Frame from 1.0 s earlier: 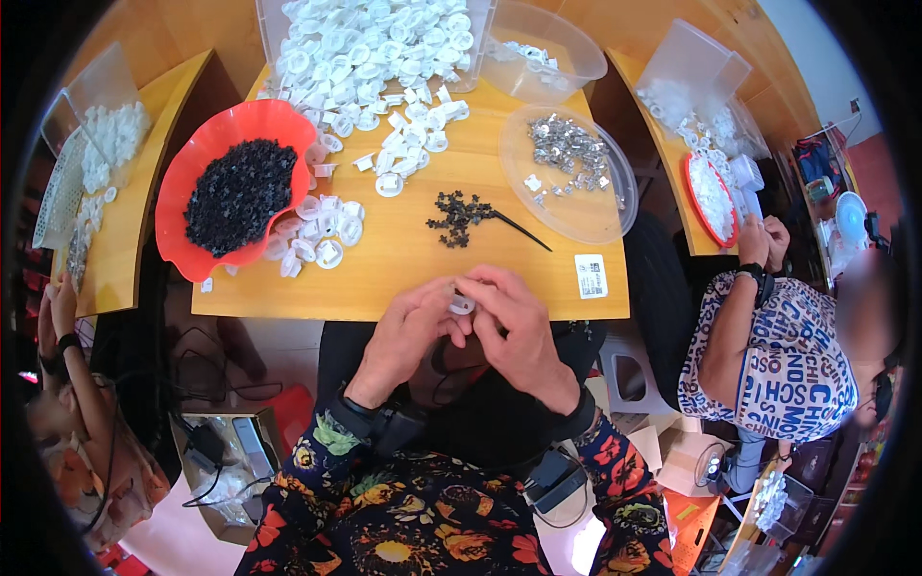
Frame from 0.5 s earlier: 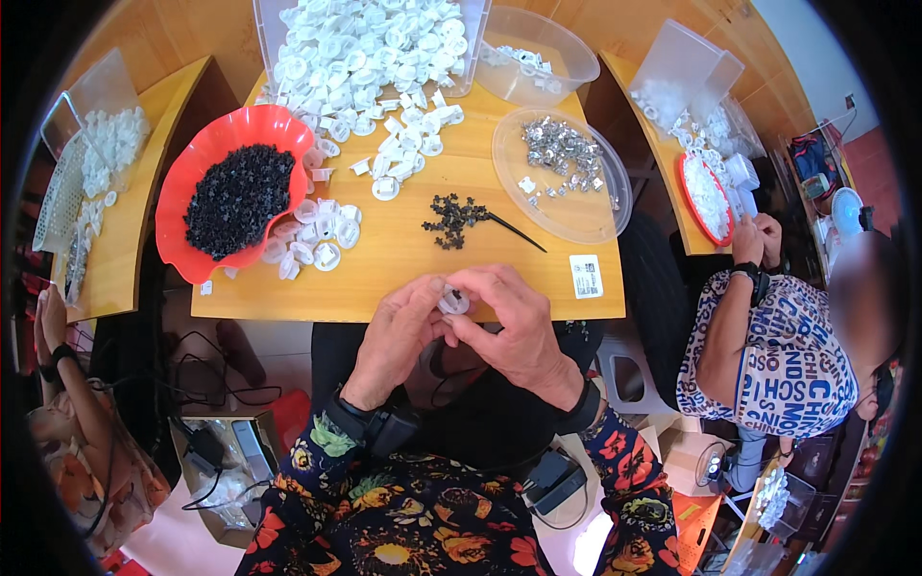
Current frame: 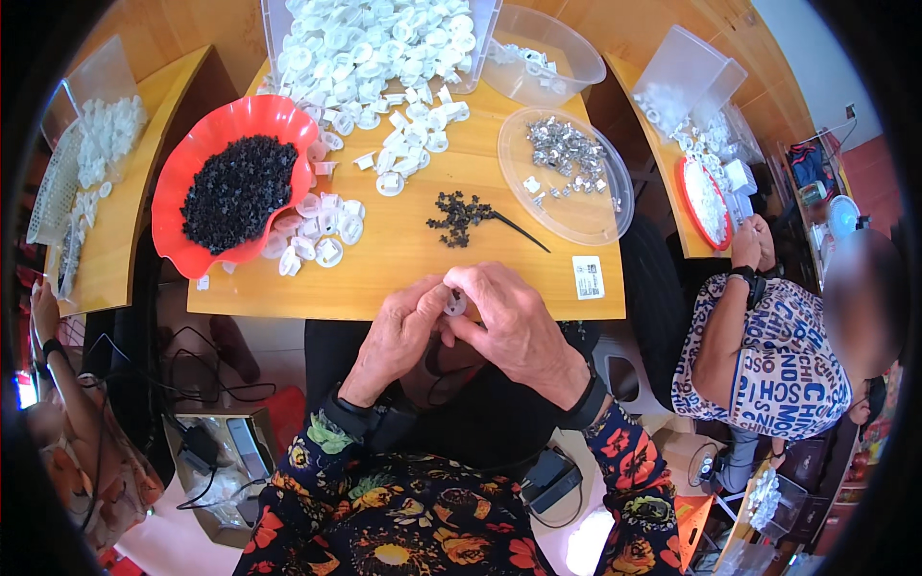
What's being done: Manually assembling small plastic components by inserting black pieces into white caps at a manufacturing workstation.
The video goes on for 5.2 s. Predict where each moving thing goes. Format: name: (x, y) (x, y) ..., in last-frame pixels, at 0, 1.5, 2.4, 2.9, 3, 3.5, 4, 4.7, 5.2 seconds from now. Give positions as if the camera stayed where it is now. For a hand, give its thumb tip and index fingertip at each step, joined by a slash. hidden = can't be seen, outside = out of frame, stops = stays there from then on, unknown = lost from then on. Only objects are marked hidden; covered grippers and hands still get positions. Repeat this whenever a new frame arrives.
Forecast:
white plastic cap with dark insert: (454, 301) (470, 309) (473, 291) (475, 288) (473, 289) (469, 289) (541, 108) hidden hidden
white plastic cap: (435, 141) (435, 141) (435, 141) (435, 141) (435, 141) (435, 141) (435, 141) (444, 164) (461, 257)
left hand: (442, 287)/(461, 296) (463, 301)/(478, 290) (464, 295)/(482, 275) (464, 291)/(477, 271) (458, 289)/(474, 272) (452, 284)/(468, 272) (446, 268)/(464, 272) (452, 271)/(468, 268) (453, 263)/(459, 250)
right hand: (460, 321)/(459, 279) (473, 296)/(478, 283) (495, 281)/(482, 271) (483, 287)/(479, 265) (482, 286)/(477, 265) (481, 288)/(474, 270) (556, 113)/(548, 103) (447, 168)/(451, 157) (481, 262)/(473, 250)

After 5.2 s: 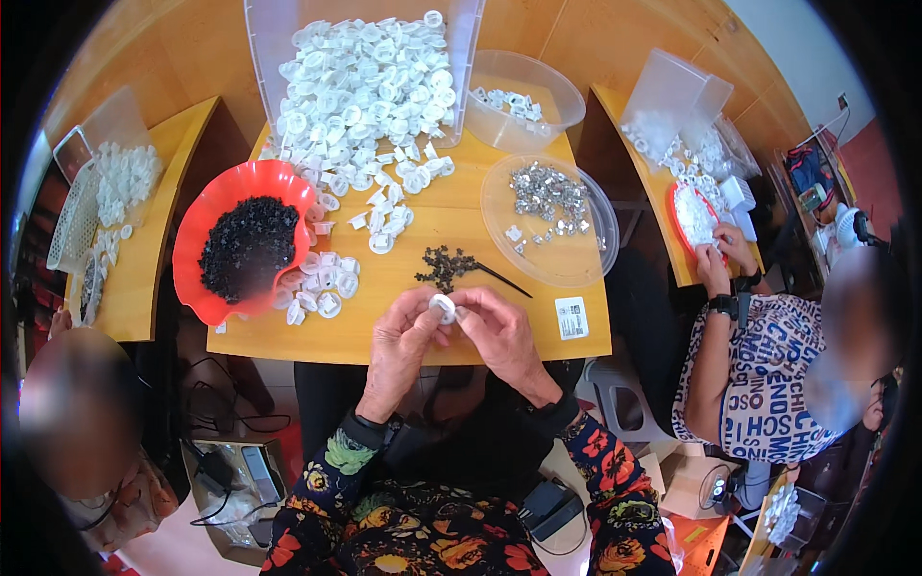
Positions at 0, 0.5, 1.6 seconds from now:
white plastic cap: (442, 308) (453, 325) (456, 325)
left hand: (436, 313)/(442, 300) (433, 317)/(448, 310) (435, 321)/(445, 321)

